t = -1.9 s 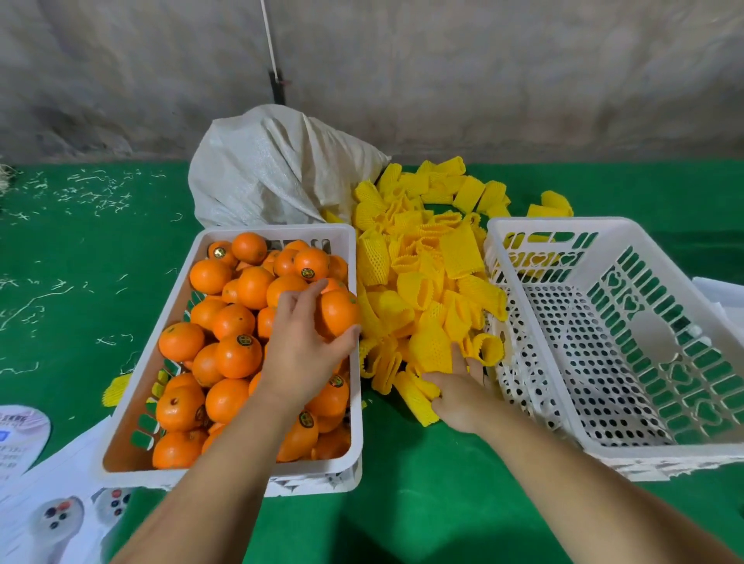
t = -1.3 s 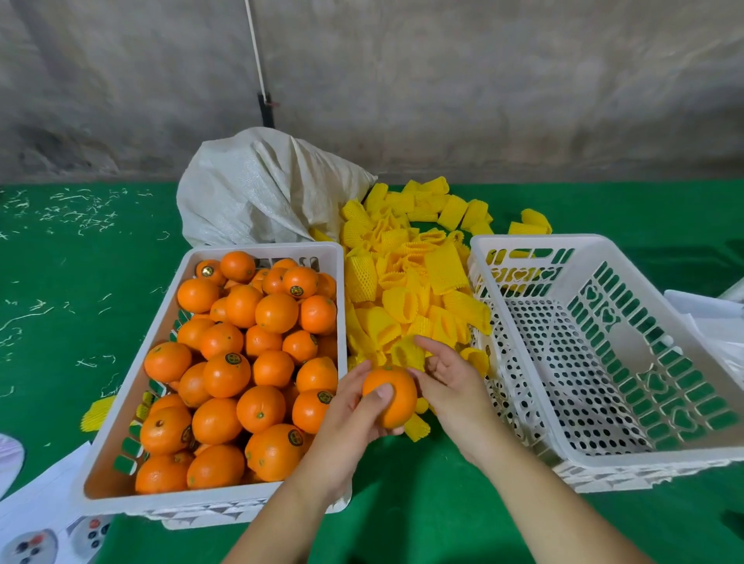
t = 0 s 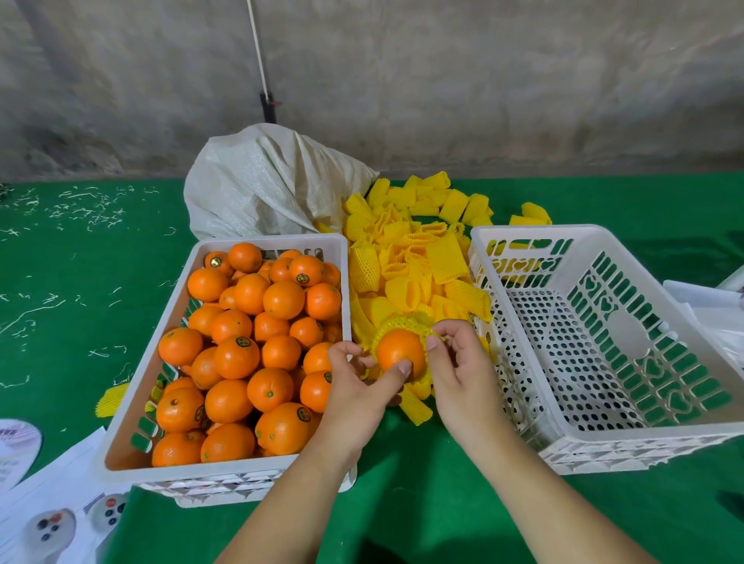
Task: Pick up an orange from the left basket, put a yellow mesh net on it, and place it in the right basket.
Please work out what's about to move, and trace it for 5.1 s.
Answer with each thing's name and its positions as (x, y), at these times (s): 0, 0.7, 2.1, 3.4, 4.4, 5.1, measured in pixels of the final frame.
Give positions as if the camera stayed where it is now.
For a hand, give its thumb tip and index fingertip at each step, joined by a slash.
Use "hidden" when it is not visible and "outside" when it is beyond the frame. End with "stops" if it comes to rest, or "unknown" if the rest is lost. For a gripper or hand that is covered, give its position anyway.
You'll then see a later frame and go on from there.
orange: (401, 352) (375, 346) (454, 331) (536, 297) stops
yellow mesh net: (403, 329) (381, 334) (454, 325) (537, 296) stops
orange: (319, 391) (319, 391) (319, 391) (371, 340) (382, 365) (387, 376)
left hand: (408, 365)/(372, 341) (383, 344)/(381, 327) (400, 364)/(406, 331) (386, 342)/(369, 320) (391, 352)/(378, 333) (385, 361)/(388, 344)
right hand: (429, 336)/(427, 335) (409, 368)/(408, 336) (422, 340)/(474, 293) (434, 362)/(438, 329) (404, 351)/(402, 344) (413, 353)/(409, 357)

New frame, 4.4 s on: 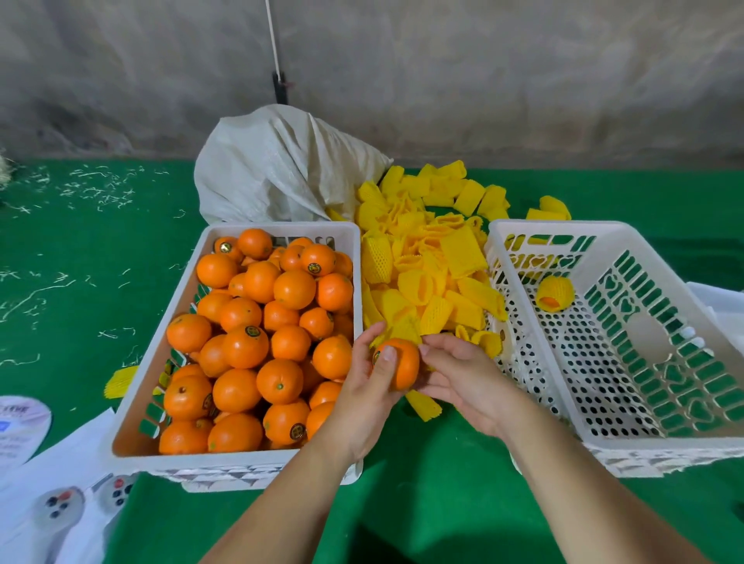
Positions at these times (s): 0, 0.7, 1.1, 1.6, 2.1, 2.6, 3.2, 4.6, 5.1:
orange: (398, 363) (402, 374) (408, 390) (378, 361) (387, 356) (401, 364) (524, 312) (596, 338) (596, 338)
yellow mesh net: hidden (433, 364) (420, 335) (385, 336) (392, 340) (404, 356) (523, 306) (597, 338) (597, 338)
orange: (334, 357) (334, 357) (334, 357) (334, 357) (334, 357) (334, 357) (341, 352) (409, 343) (383, 341)
yellow mesh net: hidden hidden hidden hidden hidden hidden hidden (464, 314) (413, 337)
left hand: (407, 349)/(392, 327) (400, 358)/(402, 339) (415, 373)/(420, 352) (395, 364)/(374, 333) (392, 368)/(379, 332) (424, 372)/(382, 353) (353, 364)/(361, 339) (427, 360)/(388, 320) (374, 338)/(385, 328)
right hand: (418, 347)/(415, 340) (428, 350)/(422, 353) (424, 351)/(432, 346) (409, 374)/(401, 365) (408, 381)/(408, 361) (421, 351)/(431, 338) (515, 302)/(523, 296) (462, 317)/(464, 301) (413, 336)/(412, 310)

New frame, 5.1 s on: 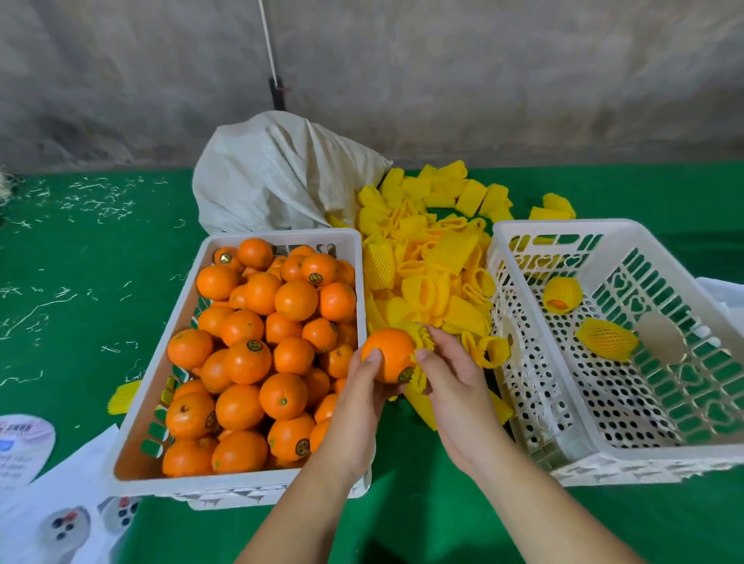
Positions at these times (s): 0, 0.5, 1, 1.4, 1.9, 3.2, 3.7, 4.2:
orange: (388, 355) (367, 365) (397, 372) (386, 362) (378, 367) (387, 360) (545, 325) (557, 407)
yellow mesh net: (420, 349) (452, 352) (415, 331) (424, 329) (381, 350) (386, 355) (542, 323) (555, 401)
yellow mesh net: hidden (414, 417) (438, 479) stops
left hand: (379, 351)/(389, 339) (366, 361)/(397, 352) (415, 374)/(401, 349) (409, 378)/(380, 335) (392, 370)/(389, 345) (408, 367)/(386, 334) (349, 369)/(349, 344) (363, 403)/(368, 360)
right hand: (419, 348)/(418, 320) (440, 350)/(439, 341) (421, 340)/(416, 331) (415, 354)/(404, 344) (398, 391)/(396, 350) (416, 372)/(433, 327) (509, 325)/(560, 296) (557, 347)/(578, 330)

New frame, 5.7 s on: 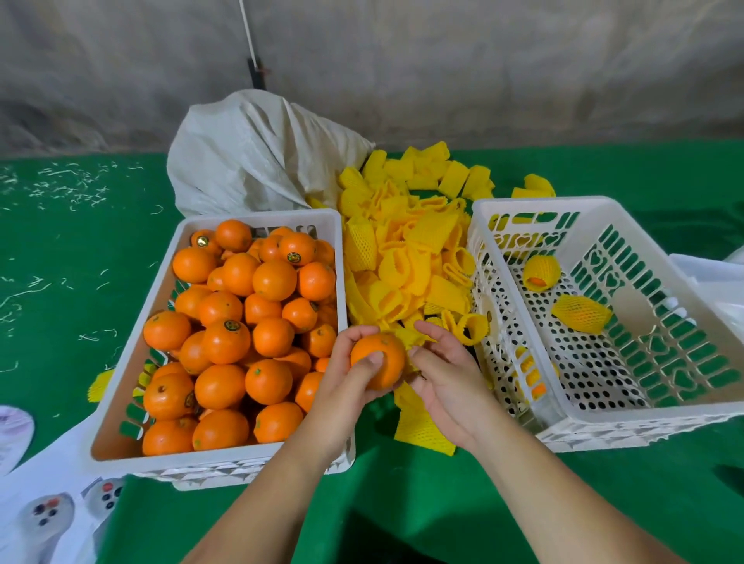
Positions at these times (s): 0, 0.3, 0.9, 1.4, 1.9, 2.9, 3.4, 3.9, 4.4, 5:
orange: (378, 361) (385, 365) (379, 380) (353, 353) (364, 354) (400, 376) (379, 358) (370, 366) (357, 362) (347, 353)
yellow mesh net: (408, 342) (411, 345) (409, 343) (385, 316) (378, 315) (406, 317) (392, 313) (384, 313) (375, 311) (354, 308)
left hand: (383, 347)/(382, 331) (400, 366)/(385, 326) (395, 381)/(393, 343) (370, 345)/(353, 320) (385, 369)/(357, 327) (417, 392)/(385, 335) (391, 367)/(363, 325) (393, 364)/(366, 319) (369, 347)/(349, 321) (361, 345)/(341, 320)
right hand: (408, 348)/(413, 323) (412, 357)/(400, 337) (425, 343)/(412, 313) (405, 332)/(402, 327) (388, 340)/(390, 315) (416, 316)/(418, 304) (416, 339)/(423, 310) (401, 345)/(400, 310) (392, 333)/(396, 307) (370, 348)/(369, 336)

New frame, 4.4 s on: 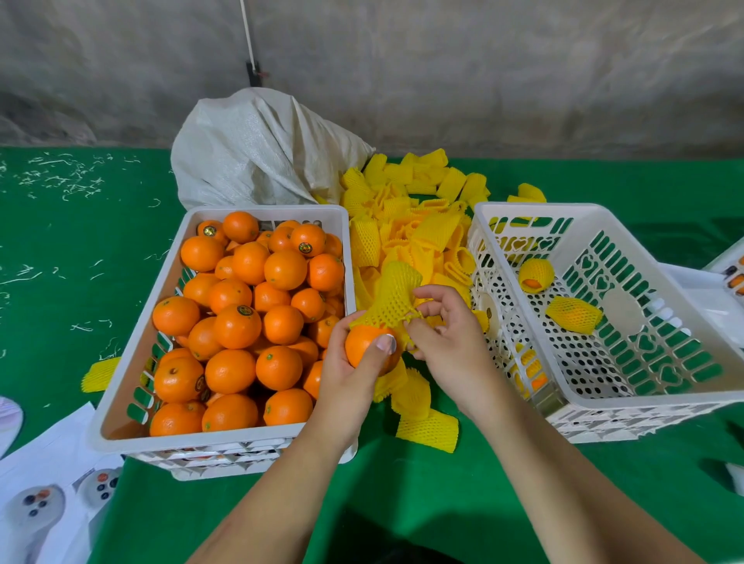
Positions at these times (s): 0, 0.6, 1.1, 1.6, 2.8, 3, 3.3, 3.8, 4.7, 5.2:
orange: (372, 347) (363, 338) (359, 329) (373, 336) (380, 333) (382, 333) (388, 339) (387, 333) (393, 326) (510, 310)
yellow mesh net: (392, 297) (374, 293) (361, 289) (378, 292) (392, 302) (389, 296) (393, 304) (397, 312) (397, 316) (512, 305)
left hand: (387, 330)/(364, 308) (380, 328)/(355, 307) (370, 325)/(346, 299) (395, 339)/(361, 303) (401, 343)/(363, 307) (403, 345)/(363, 311) (404, 350)/(374, 305) (391, 346)/(372, 310) (384, 340)/(369, 295) (402, 372)/(392, 314)
right hand: (408, 317)/(412, 294) (389, 330)/(389, 317) (372, 354)/(367, 335) (402, 318)/(397, 309) (414, 337)/(407, 321) (413, 334)/(414, 306) (425, 336)/(414, 319) (400, 351)/(412, 326) (399, 358)/(405, 351) (474, 305)/(505, 289)

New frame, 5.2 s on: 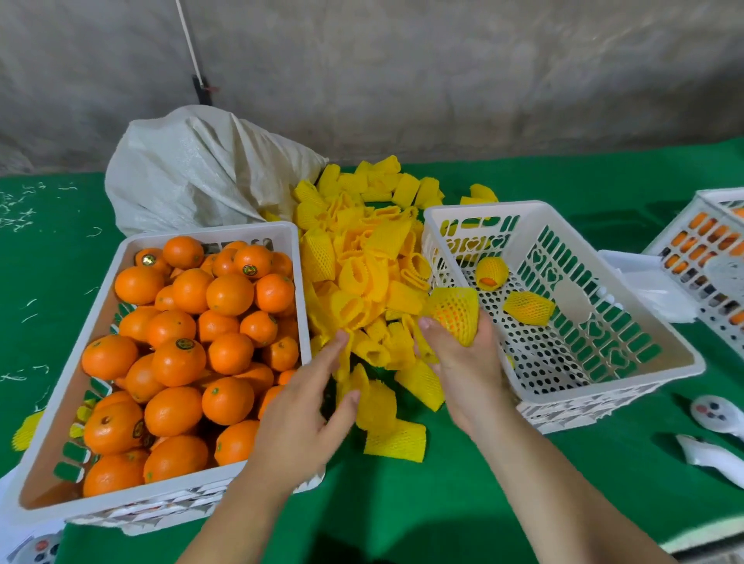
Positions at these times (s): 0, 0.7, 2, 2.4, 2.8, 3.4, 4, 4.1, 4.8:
orange: (451, 319) (531, 314) (482, 299) stops
yellow mesh net: (452, 314) (533, 307) (482, 299) stops
orange: (273, 402) (292, 391) (350, 363) (322, 365) (319, 369) (336, 389) (310, 368) (322, 361) (316, 358)
yellow mesh net: (395, 440) (395, 440) (380, 373) (353, 349) (352, 355) (353, 341) (336, 327) (339, 321) (323, 325)
left hand: (354, 390)/(341, 332) (301, 416)/(278, 384) (352, 365)/(349, 335) (334, 354)/(331, 336) (325, 353)/(332, 336) (347, 374)/(352, 344) (335, 355)/(314, 331) (346, 372)/(317, 328) (338, 363)/(308, 321)
right hand: (421, 315)/(454, 294) (505, 318)/(526, 295) (372, 344)/(372, 324) (371, 345)/(357, 331) (361, 343)/(351, 343) (358, 342)/(352, 328) (350, 372)/(346, 337) (361, 359)/(353, 328) (347, 357)/(348, 336)

